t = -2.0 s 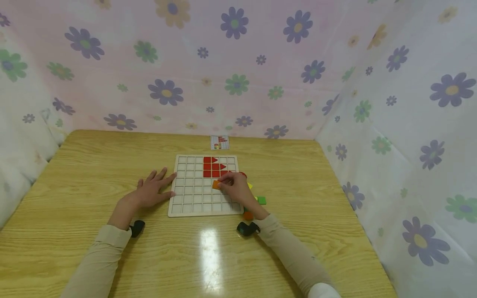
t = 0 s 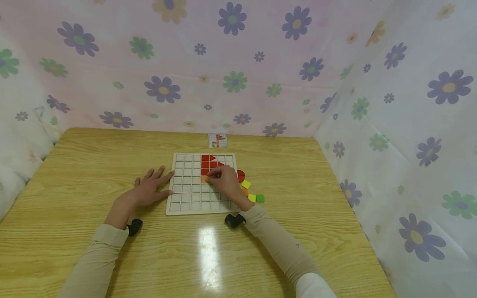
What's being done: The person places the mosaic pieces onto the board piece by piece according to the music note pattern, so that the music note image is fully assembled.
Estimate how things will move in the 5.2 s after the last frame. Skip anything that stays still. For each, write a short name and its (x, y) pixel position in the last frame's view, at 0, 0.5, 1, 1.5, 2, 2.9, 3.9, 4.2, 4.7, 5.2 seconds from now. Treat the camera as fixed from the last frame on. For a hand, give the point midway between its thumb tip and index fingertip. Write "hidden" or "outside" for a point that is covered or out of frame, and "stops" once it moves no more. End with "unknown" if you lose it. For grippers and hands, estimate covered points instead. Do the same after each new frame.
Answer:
green square tile: (260, 199) (260, 199) (260, 199) (260, 199) (260, 198) (247, 183) (212, 191) (209, 187) (205, 187) (205, 187)
right hand: (210, 178) (210, 178) (237, 180) (267, 197) (266, 200) (251, 183) (216, 191) (212, 187) stops

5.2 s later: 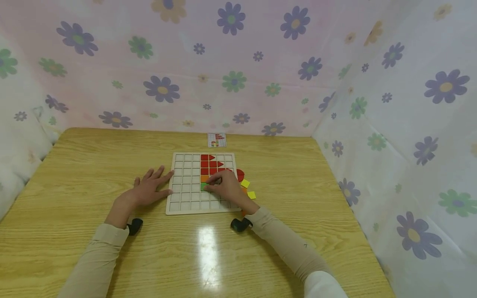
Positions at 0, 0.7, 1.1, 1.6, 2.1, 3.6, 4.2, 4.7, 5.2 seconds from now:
orange square tile: (243, 191) (243, 191) (243, 191) (243, 191) (243, 192) (231, 194) (209, 200) (205, 196) (204, 195)
right hand: (209, 187) (209, 184) (226, 179) (249, 192) (249, 194) (236, 192) (214, 199) (210, 196) (209, 195)

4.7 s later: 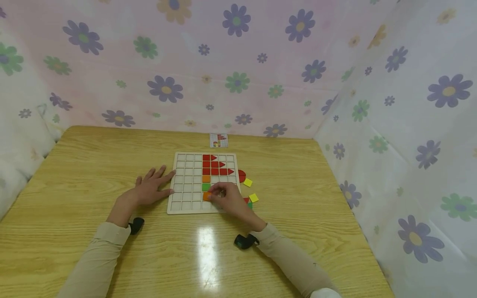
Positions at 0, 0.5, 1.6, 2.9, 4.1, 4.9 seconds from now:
red quarter-circle tile: (242, 179) (242, 179) (242, 179) (243, 179) (220, 196) (206, 205)
right hand: (212, 196) (211, 195) (213, 193) (245, 182) (224, 196) (209, 205)

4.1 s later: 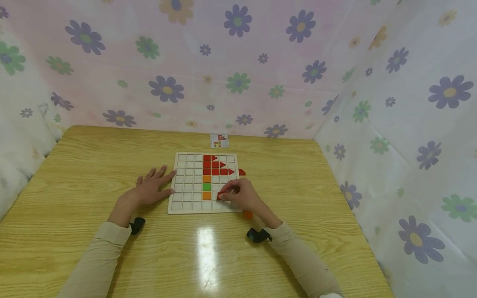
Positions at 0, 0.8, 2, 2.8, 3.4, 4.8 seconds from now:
red quarter-circle tile: (221, 196) (207, 205) stops
orange square tile: (248, 214) (248, 214) (248, 214) (248, 214) (249, 214) (247, 197)
right hand: (224, 196) (210, 205) (210, 206) (229, 189) (253, 213) (249, 196)

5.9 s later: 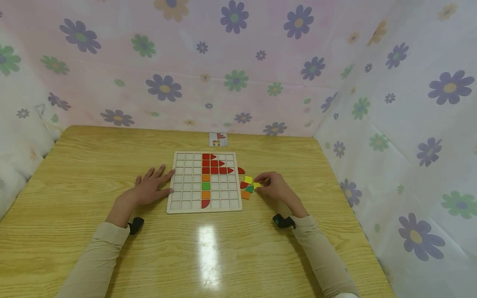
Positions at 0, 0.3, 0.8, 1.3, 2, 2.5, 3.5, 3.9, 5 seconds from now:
yellow square tile: (256, 185) (258, 185) (253, 183) (228, 196) (202, 206) (198, 203) stops
right hand: (260, 187) (261, 187) (256, 186) (233, 195) (207, 206) (202, 203) (200, 205) (201, 201) (256, 178)

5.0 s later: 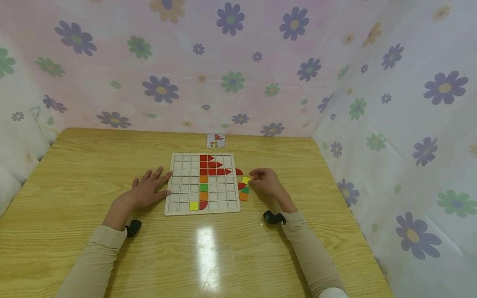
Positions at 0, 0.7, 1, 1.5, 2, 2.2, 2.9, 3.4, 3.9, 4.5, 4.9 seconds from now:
yellow square tile: (246, 180) (247, 179) (247, 180) (247, 180) (243, 177) (234, 182) (207, 193) (198, 196) stops
right hand: (253, 179) (250, 181) (251, 181) (251, 182) (246, 176) (238, 181) (212, 193) (202, 196) (198, 197) stops

